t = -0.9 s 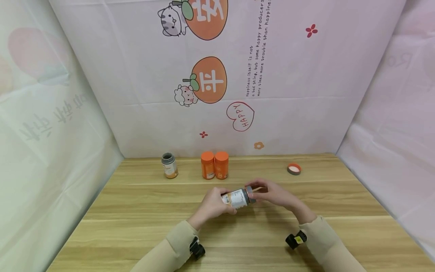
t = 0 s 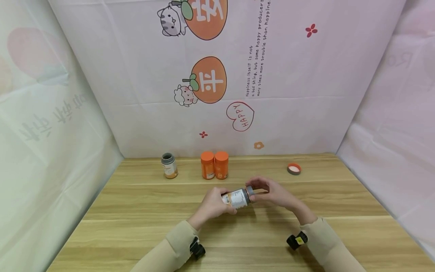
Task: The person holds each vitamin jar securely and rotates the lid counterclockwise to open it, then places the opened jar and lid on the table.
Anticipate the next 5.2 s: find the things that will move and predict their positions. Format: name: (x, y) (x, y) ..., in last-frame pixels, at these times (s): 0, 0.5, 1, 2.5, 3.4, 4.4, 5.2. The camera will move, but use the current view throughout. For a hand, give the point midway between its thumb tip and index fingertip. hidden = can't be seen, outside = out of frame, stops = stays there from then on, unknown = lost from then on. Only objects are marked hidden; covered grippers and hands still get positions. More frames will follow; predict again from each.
gray vitamin jar with white label: (237, 199) (236, 199) (236, 199) (235, 195) (229, 188) (219, 185) (211, 182)
gray lid with orange inside: (250, 194) (252, 197) (251, 194) (253, 189) (255, 189) (263, 190) (267, 189)
left hand: (239, 203) (240, 203) (240, 203) (239, 200) (233, 193) (226, 190) (217, 187)
right hand: (253, 190) (252, 190) (251, 190) (253, 190) (258, 189) (265, 190) (269, 189)

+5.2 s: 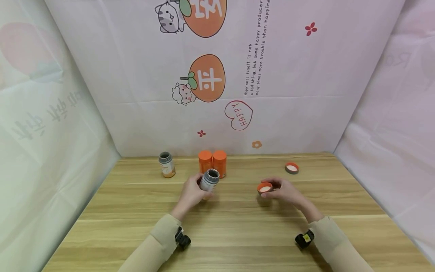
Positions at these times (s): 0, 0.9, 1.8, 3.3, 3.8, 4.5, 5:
gray vitamin jar with white label: (209, 181) (195, 179) (187, 178) (172, 176) (171, 177) (167, 176) (164, 177)
gray lid with orange inside: (265, 188) (270, 187) (277, 184) (289, 180) (292, 180) (295, 179) (296, 179)
left hand: (216, 186) (202, 182) (193, 178) (178, 177) (177, 177) (173, 178) (169, 177)
right hand: (267, 188) (273, 186) (278, 183) (291, 180) (294, 179) (298, 179) (299, 179)

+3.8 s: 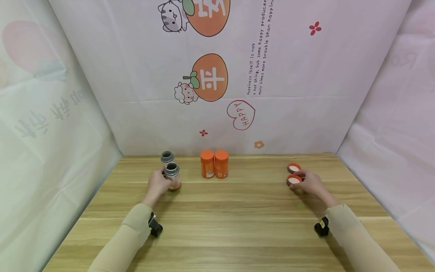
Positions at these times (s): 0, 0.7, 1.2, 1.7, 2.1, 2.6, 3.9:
gray vitamin jar with white label: (173, 176) (169, 176) (166, 176) stops
left hand: (179, 177) (175, 177) (171, 176) (170, 176) (169, 176) (170, 175) (166, 188)
right hand: (296, 180) (300, 180) (302, 180) (304, 180) (305, 179) (305, 179) (314, 185)

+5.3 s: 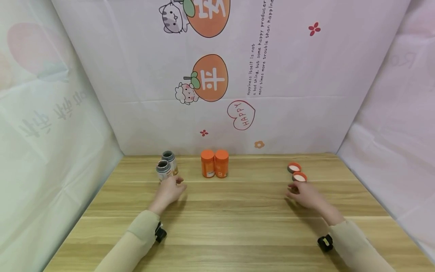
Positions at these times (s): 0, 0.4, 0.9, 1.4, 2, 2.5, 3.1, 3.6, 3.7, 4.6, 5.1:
orange vitamin jar: (208, 165) (208, 165) (208, 165) (208, 165) (208, 165) (208, 165) (208, 165) (208, 166) (208, 167) (210, 173) (212, 175)
orange jar lid: (207, 154) (207, 154) (207, 154) (207, 154) (207, 154) (208, 154) (208, 154) (208, 155) (208, 156) (213, 162) (217, 165)
left hand: (189, 183) (195, 180) (199, 177) (203, 174) (209, 170) (212, 169) (213, 167) (213, 168) (214, 168) (214, 176) (217, 179)
right hand: (291, 189) (283, 188) (276, 184) (270, 182) (266, 180) stops

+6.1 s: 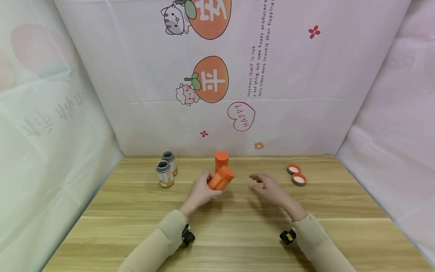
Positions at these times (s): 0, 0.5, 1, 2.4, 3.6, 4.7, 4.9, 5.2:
orange vitamin jar: (219, 181) (222, 185) (227, 187) (234, 194) stops
orange jar lid: (226, 173) (232, 178) (237, 181) (246, 189) stops
left hand: (223, 186) (226, 189) (230, 192) (240, 198) stops
right hand: (252, 181) (248, 178) (245, 176) (244, 183) (242, 184) (245, 181) stops

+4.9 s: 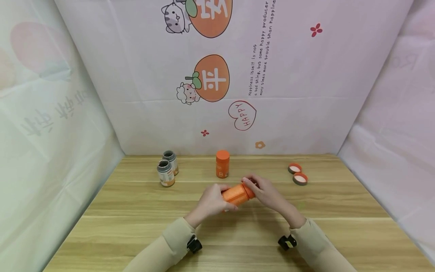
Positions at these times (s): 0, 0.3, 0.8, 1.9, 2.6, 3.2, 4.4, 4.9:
right hand: (246, 181) (246, 183) (247, 184) (250, 191) (250, 182) (249, 182) (249, 187) (251, 190)

